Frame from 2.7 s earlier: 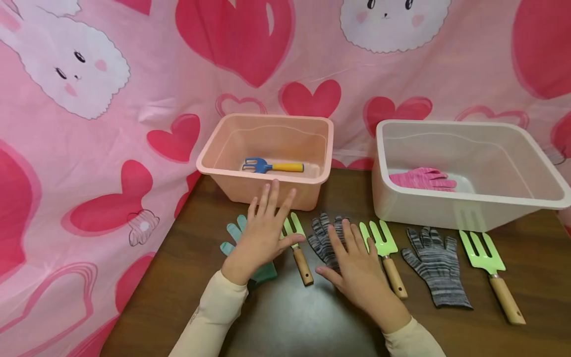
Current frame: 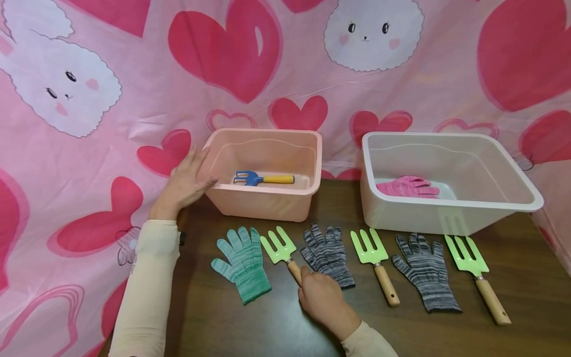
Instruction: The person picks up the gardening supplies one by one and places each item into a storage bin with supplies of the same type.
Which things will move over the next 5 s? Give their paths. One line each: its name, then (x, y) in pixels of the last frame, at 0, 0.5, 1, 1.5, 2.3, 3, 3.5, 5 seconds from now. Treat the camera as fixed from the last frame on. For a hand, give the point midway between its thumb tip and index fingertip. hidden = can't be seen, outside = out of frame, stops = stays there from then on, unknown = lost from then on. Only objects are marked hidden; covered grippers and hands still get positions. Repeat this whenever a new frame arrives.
small green garden fork with wooden handle: (288, 261) (288, 261) (289, 260) (292, 257) (303, 248) (315, 242) (319, 230) (318, 198)
right hand: (302, 287) (301, 288) (302, 286) (309, 285) (325, 268) (342, 255) (350, 240) (350, 208)

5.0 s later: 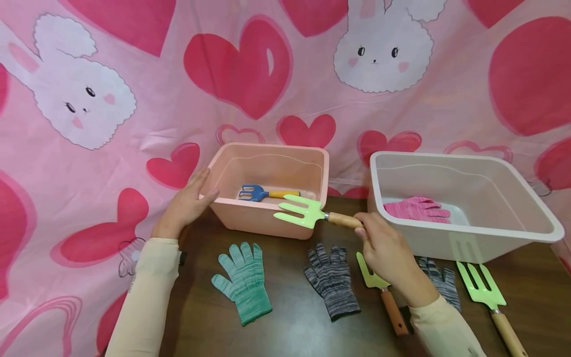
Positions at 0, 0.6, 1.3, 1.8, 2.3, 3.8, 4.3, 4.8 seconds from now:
small green garden fork with wooden handle: (324, 215) (320, 209) (315, 203) (310, 199) (305, 197) (283, 184) (277, 181) (273, 176)
right hand: (357, 226) (352, 217) (345, 210) (340, 206) (334, 204) (310, 188) (304, 183) (299, 178)

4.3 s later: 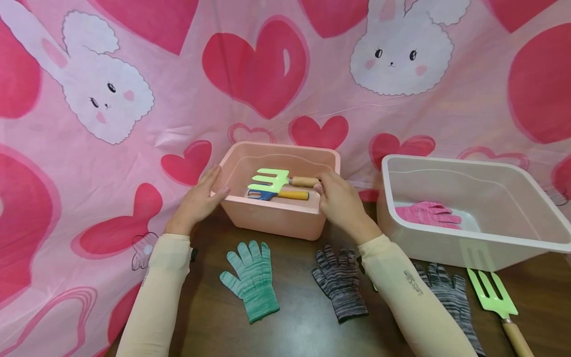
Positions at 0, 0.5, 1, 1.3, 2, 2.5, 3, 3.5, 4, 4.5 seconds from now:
small green garden fork with wooden handle: (290, 180) (286, 176) (282, 173) (280, 172) (276, 172) (274, 169) (272, 167) stops
right hand: (316, 184) (311, 178) (307, 176) (305, 174) (299, 172) (297, 171) (295, 169) (294, 169) stops

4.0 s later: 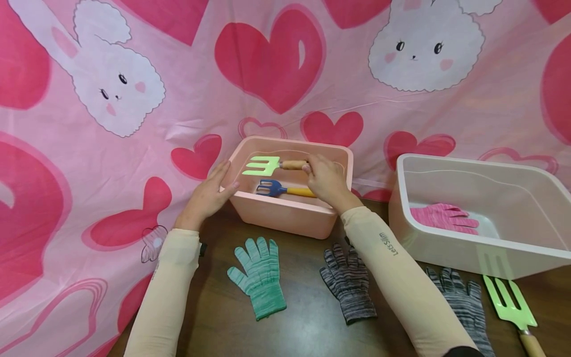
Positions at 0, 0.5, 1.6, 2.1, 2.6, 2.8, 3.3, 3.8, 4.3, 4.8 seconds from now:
small green garden fork with wooden handle: (281, 164) (280, 163) (288, 197) stops
right hand: (304, 166) (302, 163) (297, 164) (299, 164) (304, 173) (311, 180) (328, 201) (346, 217) (359, 243) (370, 263)

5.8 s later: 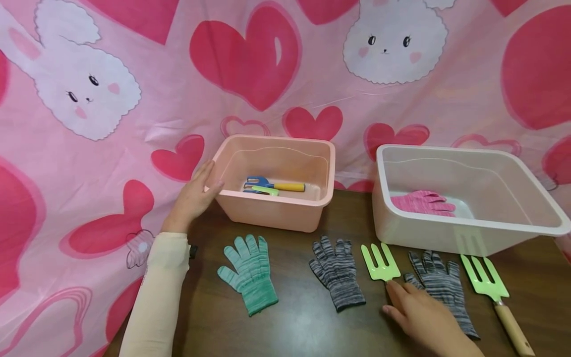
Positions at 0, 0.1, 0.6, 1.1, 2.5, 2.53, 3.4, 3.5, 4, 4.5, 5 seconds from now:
green garden fork with wooden handle: (387, 282) (387, 282) (389, 282) (389, 283) (389, 272) (389, 272) (392, 260) (392, 258) (393, 250) (392, 246) (389, 242)
right hand: (387, 299) (389, 301) (394, 303) (398, 302) (399, 286) (399, 286) (405, 274) (405, 273) (406, 266) (404, 262) (399, 257)

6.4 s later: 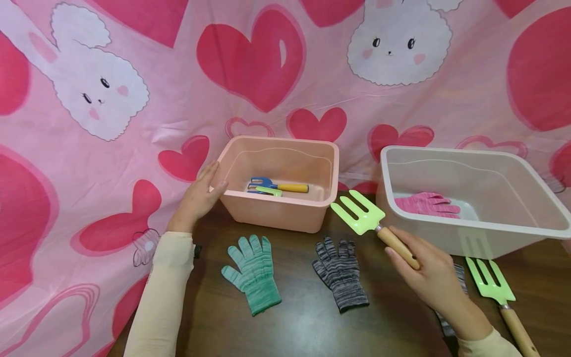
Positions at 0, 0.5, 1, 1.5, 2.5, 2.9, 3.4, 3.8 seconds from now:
green garden fork with wooden handle: (378, 228) (370, 225) (366, 221) (359, 217) (347, 207) (345, 205) (340, 201) (334, 199)
right hand: (392, 243) (381, 239) (377, 233) (371, 230) (358, 217) (356, 215) (349, 209) (342, 206)

